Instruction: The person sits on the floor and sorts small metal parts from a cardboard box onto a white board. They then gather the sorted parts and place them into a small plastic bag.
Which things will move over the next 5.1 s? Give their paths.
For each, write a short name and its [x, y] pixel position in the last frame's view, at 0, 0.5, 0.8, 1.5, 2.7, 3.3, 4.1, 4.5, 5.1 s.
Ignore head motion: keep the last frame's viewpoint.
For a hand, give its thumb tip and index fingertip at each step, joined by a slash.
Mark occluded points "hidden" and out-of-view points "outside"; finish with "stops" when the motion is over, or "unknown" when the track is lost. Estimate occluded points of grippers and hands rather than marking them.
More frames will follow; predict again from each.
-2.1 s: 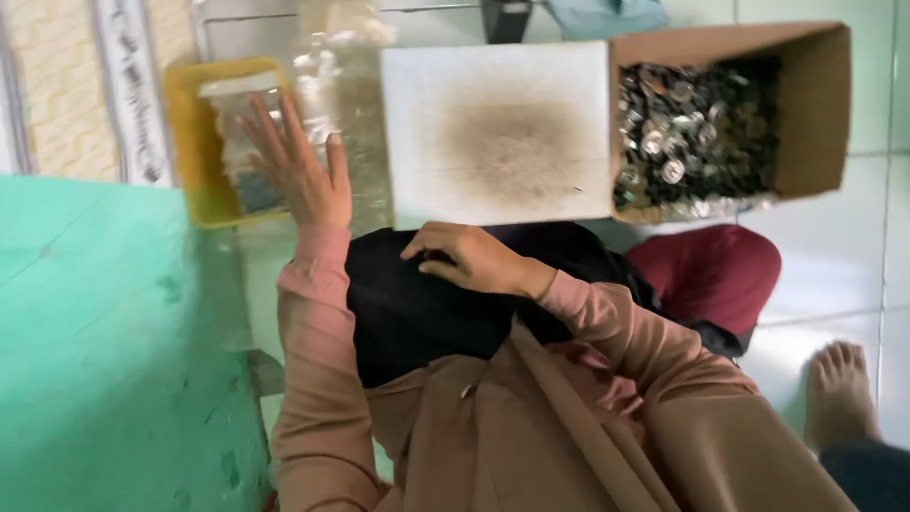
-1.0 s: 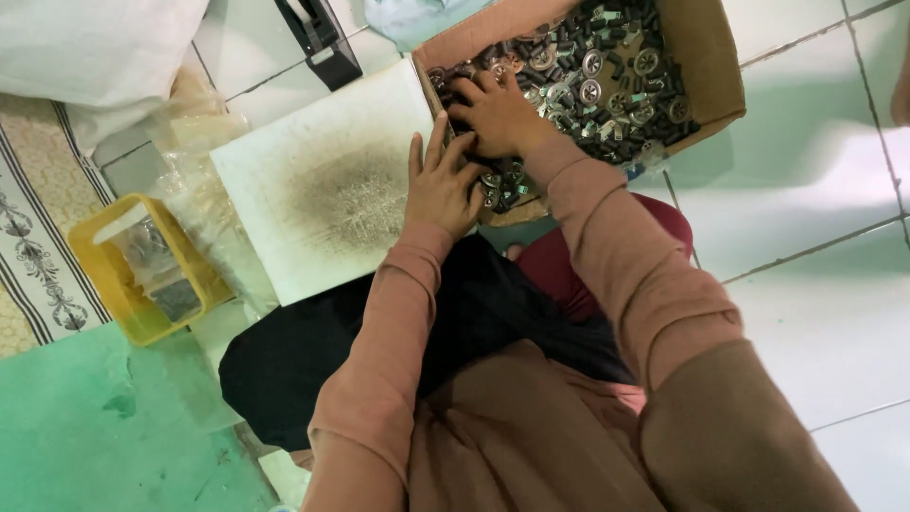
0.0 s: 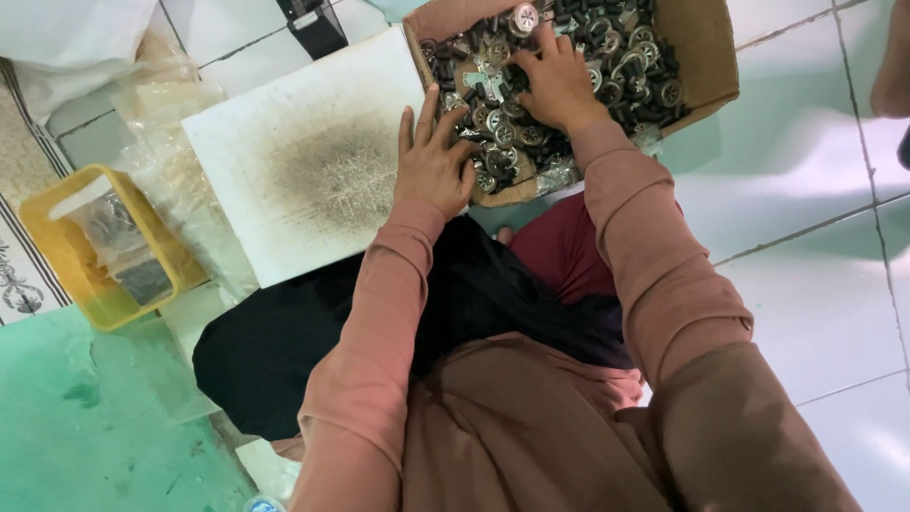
right hand: [520, 93]/[517, 56] [517, 86]/[506, 66] [494, 90]/[453, 67] [514, 80]/[510, 64] [487, 86]/[511, 47] [481, 95]/[496, 72] [524, 83]/[540, 57] [527, 55]/[530, 57] [487, 102]/[493, 74]

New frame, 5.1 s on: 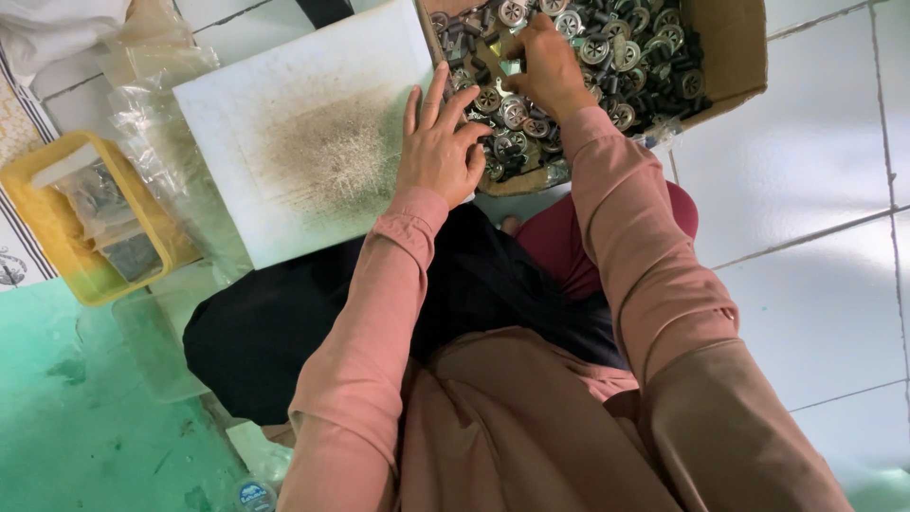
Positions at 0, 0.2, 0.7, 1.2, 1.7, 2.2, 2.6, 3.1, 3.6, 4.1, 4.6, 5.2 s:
bunch of small flat metal plates: hidden hidden [573, 26] [470, 112] [474, 113] [477, 115] [481, 115] [473, 117] [473, 115] [471, 113] stops
left hand: [479, 146]/[488, 141] [479, 144]/[489, 140] [466, 79]/[475, 50] [456, 89]/[479, 58] [467, 93]/[474, 56] [472, 95]/[479, 56] [473, 93]/[500, 67] [470, 97]/[480, 61] [469, 97]/[480, 59] [466, 94]/[475, 57] [470, 94]/[479, 57] [462, 88]/[475, 53]
right hand: [503, 86]/[512, 56] [511, 78]/[518, 56] [562, 37]/[574, 12] [534, 71]/[529, 20] [566, 77]/[558, 76] [559, 47]/[556, 29] [574, 27]/[564, 1] [563, 107]/[558, 98] [552, 64]/[551, 9] [582, 84]/[565, 54] [547, 59]/[557, 33] [557, 27]/[563, 22]

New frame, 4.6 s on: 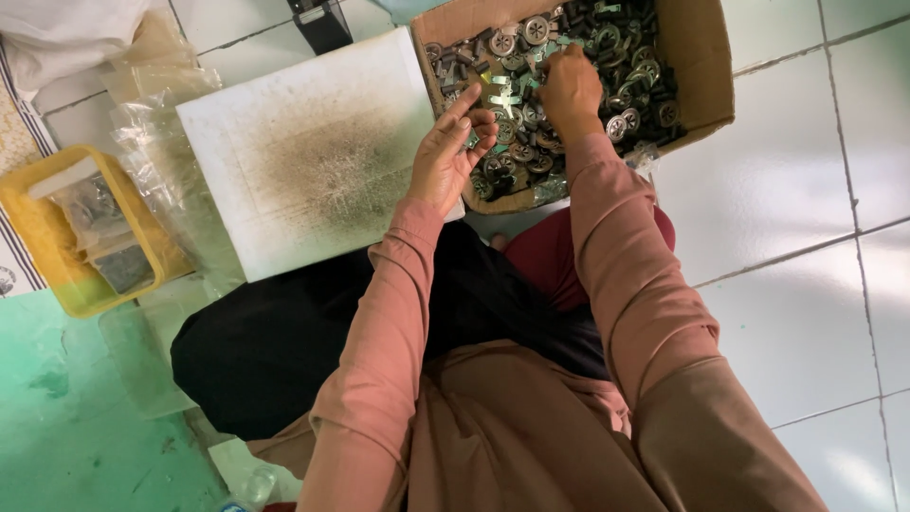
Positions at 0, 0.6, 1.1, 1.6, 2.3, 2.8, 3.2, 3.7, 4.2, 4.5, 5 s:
bunch of small flat metal plates: [471, 139] [471, 135] [478, 137] [475, 137] [480, 136] [484, 135] [472, 156] [342, 181] [340, 169] stops
left hand: [468, 123]/[477, 90] [461, 119]/[473, 86] [461, 120]/[479, 90] [462, 119]/[474, 87] [465, 121]/[476, 86] [470, 121]/[480, 86] [448, 152]/[462, 119] [267, 194]/[292, 140] [315, 207]/[306, 188] [307, 202]/[306, 190] [300, 206]/[296, 187]
right hand: [539, 92]/[547, 69] [548, 65]/[553, 61] [561, 53]/[557, 45] [546, 91]/[553, 76] [539, 71]/[551, 52] [546, 66]/[551, 60] [522, 96]/[521, 99] [343, 179]/[331, 168] [338, 195]/[317, 186] [335, 190]/[319, 173] [340, 178]/[318, 156]

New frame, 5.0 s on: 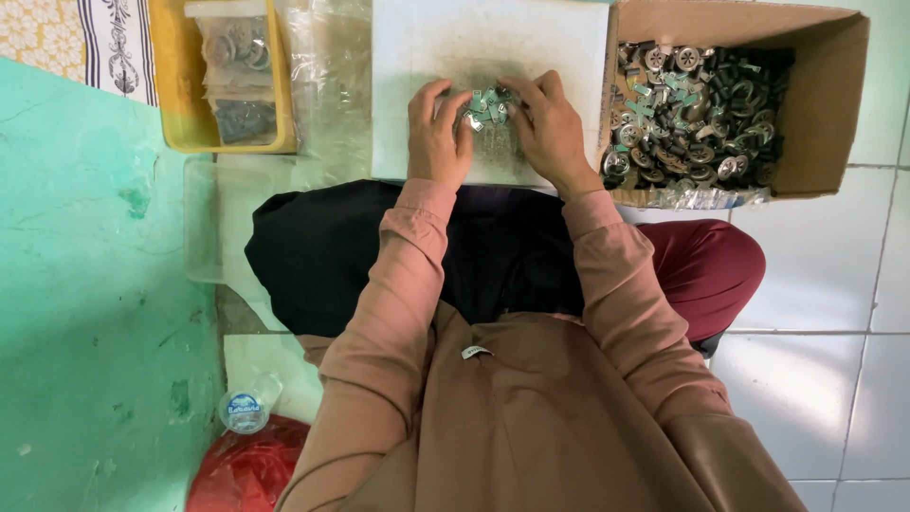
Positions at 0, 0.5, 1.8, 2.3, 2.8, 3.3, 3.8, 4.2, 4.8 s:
small flat metal plate: hidden hidden hidden hidden hidden [693, 101] [674, 89] [679, 93] [500, 100]
left hand: [460, 118]/[470, 97] [470, 120]/[471, 99] [622, 140]/[609, 125] [639, 135]/[651, 116] [646, 131]/[662, 117] [648, 117]/[671, 101] [681, 104]/[691, 69] [675, 101]/[679, 89] [494, 105]/[497, 94]
right hand: [511, 106]/[504, 78] [514, 123]/[509, 106] [647, 106]/[667, 92] [674, 134]/[688, 111] [661, 102]/[669, 80] [683, 112]/[687, 107] [670, 107]/[674, 98] [663, 111]/[670, 105] [542, 124]/[546, 113]

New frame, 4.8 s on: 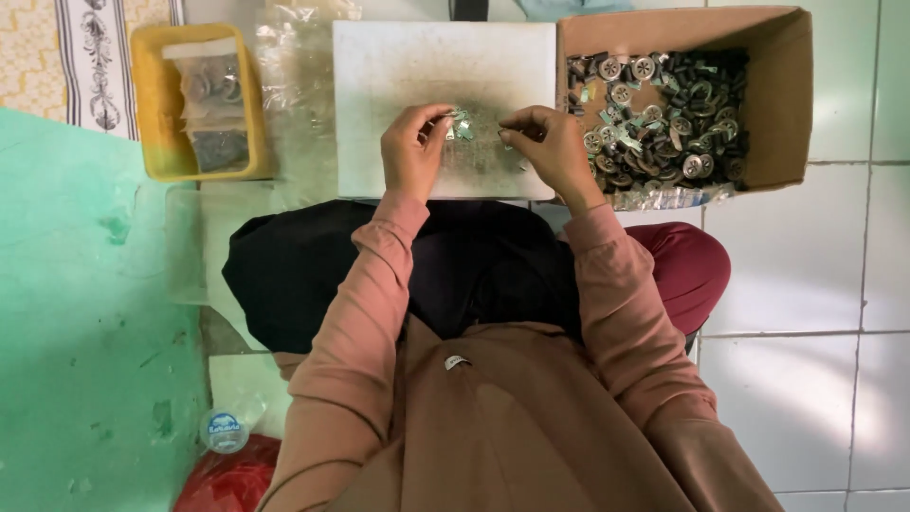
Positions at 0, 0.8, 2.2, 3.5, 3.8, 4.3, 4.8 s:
small flat metal plate: hidden hidden hidden hidden hidden [660, 107] [674, 92]
left hand: [451, 118]/[451, 108] [495, 145]/[499, 114] [608, 206]/[581, 197] stops
right hand: [500, 134]/[503, 124] [571, 133]/[561, 106] [698, 119]/[688, 108] [690, 88]/[693, 89] [662, 134]/[674, 129] [646, 128]/[650, 126] [665, 107]/[669, 107]

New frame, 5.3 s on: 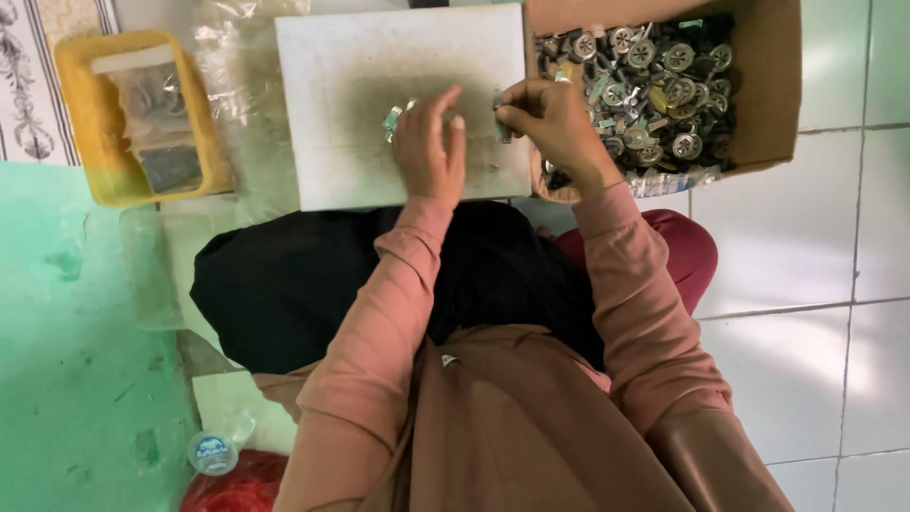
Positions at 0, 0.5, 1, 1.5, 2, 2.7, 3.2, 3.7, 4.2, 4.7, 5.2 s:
small flat metal plate: [500, 114] [396, 121] hidden hidden hidden hidden hidden hidden hidden hidden hidden
left hand: [455, 117]/[459, 92] [386, 117]/[379, 93] [494, 149]/[499, 125] [553, 213]/[548, 195] stops
right hand: [501, 114]/[499, 113] [404, 117]/[403, 110] [607, 80]/[608, 70] [598, 130]/[635, 143] [621, 123]/[617, 116] [602, 137]/[626, 130] [632, 105]/[627, 107] [610, 87]/[610, 97] [594, 138]/[595, 138] [568, 143]/[564, 135] [548, 146]/[563, 131]

